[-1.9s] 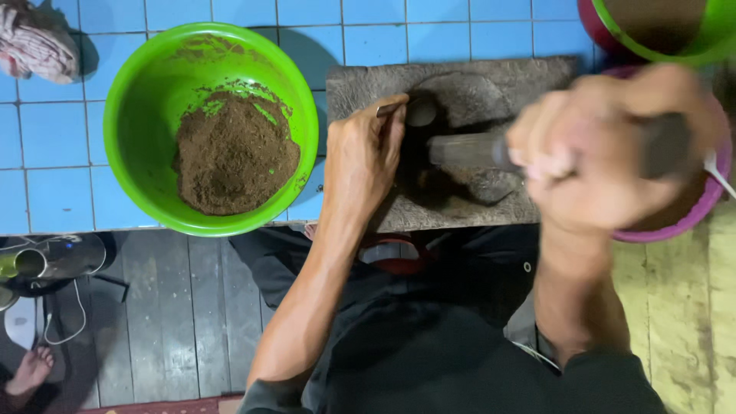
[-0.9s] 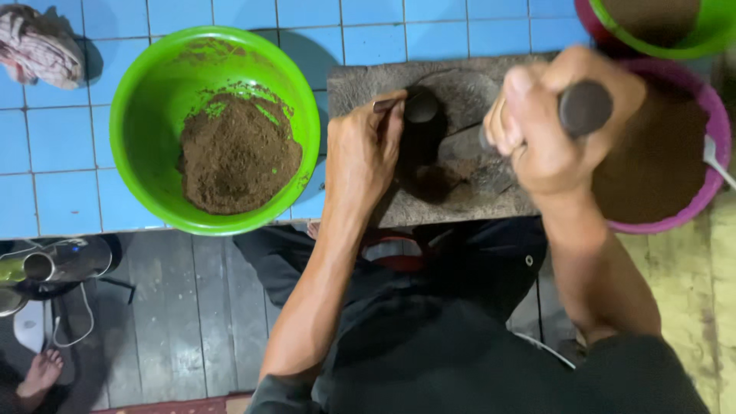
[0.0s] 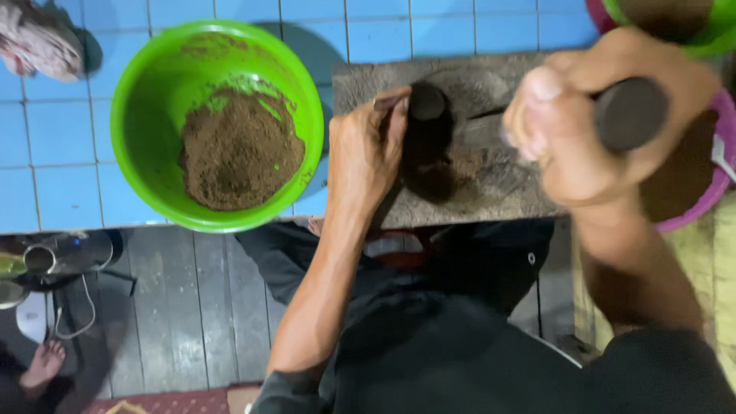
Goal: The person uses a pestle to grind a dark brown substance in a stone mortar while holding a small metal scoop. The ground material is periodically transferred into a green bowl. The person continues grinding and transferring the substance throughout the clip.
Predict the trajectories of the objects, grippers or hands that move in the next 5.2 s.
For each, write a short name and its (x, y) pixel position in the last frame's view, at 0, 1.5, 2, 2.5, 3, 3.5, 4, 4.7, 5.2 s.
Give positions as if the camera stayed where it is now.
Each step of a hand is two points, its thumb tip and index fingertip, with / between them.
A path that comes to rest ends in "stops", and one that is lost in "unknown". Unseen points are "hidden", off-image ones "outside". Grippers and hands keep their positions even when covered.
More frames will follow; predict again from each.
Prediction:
dark metal pestle: (497, 130) (545, 143) (537, 151) (558, 163) (543, 156) (548, 155) (548, 155) (586, 202) (586, 201)
small metal spoon: (416, 102) (420, 101) (420, 98) (420, 97) (423, 100) (422, 95) (396, 110) (444, 157) (440, 161)
left hand: (403, 107)/(410, 100) (404, 106)/(412, 96) (403, 103)/(411, 92) (404, 103)/(411, 92) (405, 102)/(413, 93) (404, 101)/(412, 91) (419, 104)/(429, 77) (458, 156)/(462, 151) (451, 160)/(446, 163)
right hand: (522, 79)/(530, 153) (683, 89)/(631, 141) (685, 111)/(651, 141) outside/(689, 157) (674, 121)/(660, 146) (695, 139)/(669, 150) (641, 151)/(639, 175) (684, 277)/(693, 281) (681, 297)/(686, 273)

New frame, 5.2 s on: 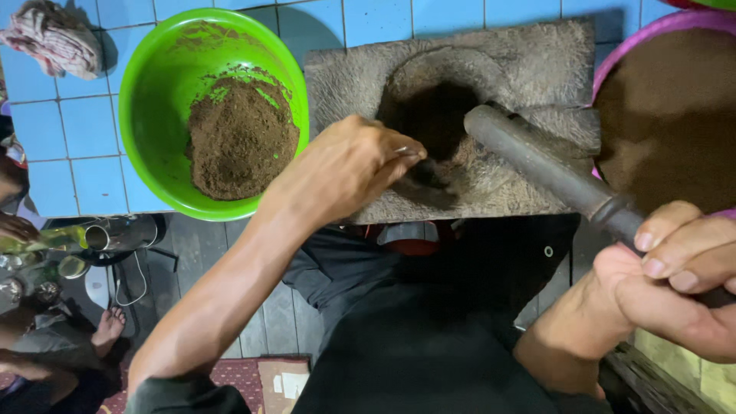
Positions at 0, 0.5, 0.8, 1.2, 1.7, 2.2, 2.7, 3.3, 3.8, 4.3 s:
small metal spoon: (408, 153) (429, 144) (420, 158) (451, 137) (440, 120) (438, 121) (448, 123) (424, 169) (445, 112) (419, 149)
left hand: (419, 152)/(417, 155) (407, 137)/(409, 143) (405, 162)/(396, 184) (423, 120)/(426, 136) (420, 114)/(419, 128) (439, 125)/(440, 127) (434, 126)/(421, 149) (406, 160)/(408, 179) (438, 113)/(435, 123) (411, 144)/(412, 152)
right hand: (678, 314)/(698, 283) (675, 334)/(719, 284) (665, 328)/(696, 292) (724, 294)/(707, 289) (691, 330)/(699, 288) (716, 316)/(718, 290) outside/(701, 292) (732, 282)/(718, 286) (685, 282)/(719, 290) (622, 242)/(714, 285)

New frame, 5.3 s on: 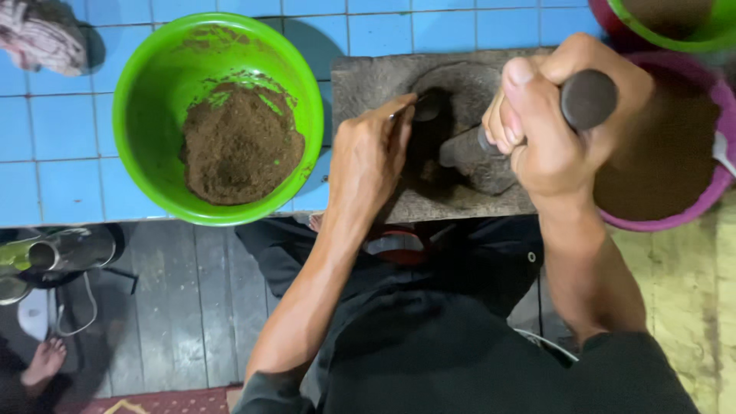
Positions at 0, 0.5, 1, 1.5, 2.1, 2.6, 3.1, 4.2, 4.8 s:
dark metal pestle: (483, 140) (485, 131) (517, 114) (529, 115) (573, 195) (593, 217) (590, 217) (584, 219) (596, 209)
small metal spoon: (414, 112) (414, 108) (414, 111) (413, 106) (439, 139) (453, 132) (443, 138) (459, 179) (461, 178)
left hand: (410, 119)/(416, 102) (405, 113)/(414, 101) (403, 108)/(410, 95) (402, 109)/(409, 97) (425, 147)/(422, 158) (438, 124)/(464, 111) (447, 124)/(447, 121) (452, 166)/(459, 166) (458, 173)/(473, 153)
right hand: (522, 74)/(530, 123) (521, 64)/(523, 109) (453, 76)/(484, 120) (463, 87)/(496, 132) (594, 230)/(675, 241) (632, 273)/(697, 293) (602, 261)/(710, 287) (655, 267)/(679, 297) outside/(708, 279)

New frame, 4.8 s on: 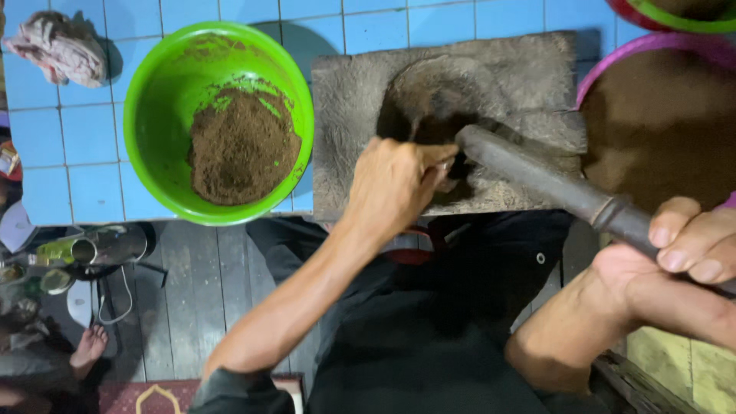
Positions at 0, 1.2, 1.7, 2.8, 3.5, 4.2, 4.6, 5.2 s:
dark metal pestle: (584, 202) (583, 185) (508, 136) (433, 140) (458, 114) (462, 121) (500, 130) (499, 138)
small metal spoon: (443, 173) (394, 116) (384, 98) (385, 106) (382, 103) (381, 90) (386, 98) (377, 92)
left hand: (439, 167)/(455, 146) (405, 112)/(410, 97) (377, 104)/(384, 86) (372, 102)/(382, 85) (369, 101)/(380, 83) (367, 96)/(378, 82) (371, 99)/(381, 83) (361, 94)/(373, 82)
right hand: outside/(707, 279) (674, 270)/(671, 259) (539, 144)/(572, 166) (445, 66)/(472, 133) (374, 84)/(431, 126) (531, 68)/(528, 103) (617, 73)/(583, 124) (636, 77)/(593, 126)

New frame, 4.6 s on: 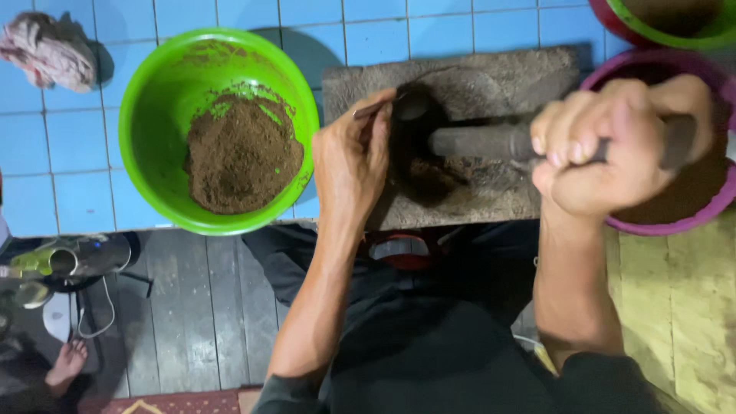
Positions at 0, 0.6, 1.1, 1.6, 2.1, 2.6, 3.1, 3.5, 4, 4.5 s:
dark metal pestle: (517, 141) (513, 149) (531, 151) (541, 169) (504, 161) (522, 175) (502, 177) (519, 177) (595, 216) (618, 201)
small metal spoon: (398, 107) (390, 102) (395, 103) (401, 107) (400, 101) (395, 104) (396, 102) (403, 114) (475, 130) (423, 103)
left hand: (383, 108)/(393, 93) (375, 104)/(386, 92) (382, 103)/(393, 93) (385, 106)/(396, 95) (383, 108)/(395, 95) (381, 106)/(393, 91) (382, 107)/(393, 92) (396, 114)/(406, 96) (460, 125)/(451, 134) (418, 107)/(425, 91)
right hand: (636, 92)/(598, 138) (650, 95)/(605, 139) (690, 101)/(646, 129) (706, 146)/(657, 155) (586, 120)/(576, 159) (548, 163)/(601, 172) (545, 176)/(573, 182) (562, 193)/(593, 202) (671, 282)/(665, 312) outside/(725, 287)

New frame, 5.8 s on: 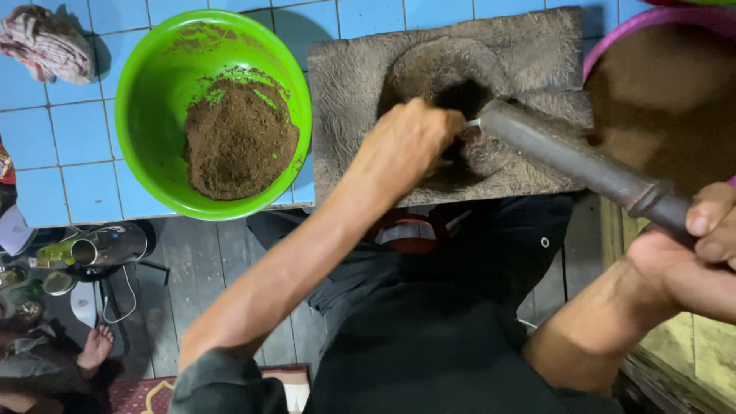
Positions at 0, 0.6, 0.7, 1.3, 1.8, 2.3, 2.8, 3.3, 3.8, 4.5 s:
small metal spoon: (473, 123) (390, 129) (416, 159) (440, 83) (465, 128) (423, 148) (440, 89) (449, 123) (454, 105) (451, 164)
left hand: (437, 132)/(445, 142) (388, 132)/(394, 120) (396, 162)/(402, 158) (426, 80)/(442, 83) (460, 115)/(468, 120) (414, 131)/(434, 128) (419, 89)/(436, 99) (438, 130)/(428, 142) (423, 95)/(434, 102) (431, 152)/(434, 161)
right hand: outside/(726, 276) (724, 247)/(717, 274) (707, 251)/(716, 278) outside/(733, 279) outside outside/(719, 275) outside/(731, 281) outside/(718, 285) outside/(729, 281) outside/(711, 276)

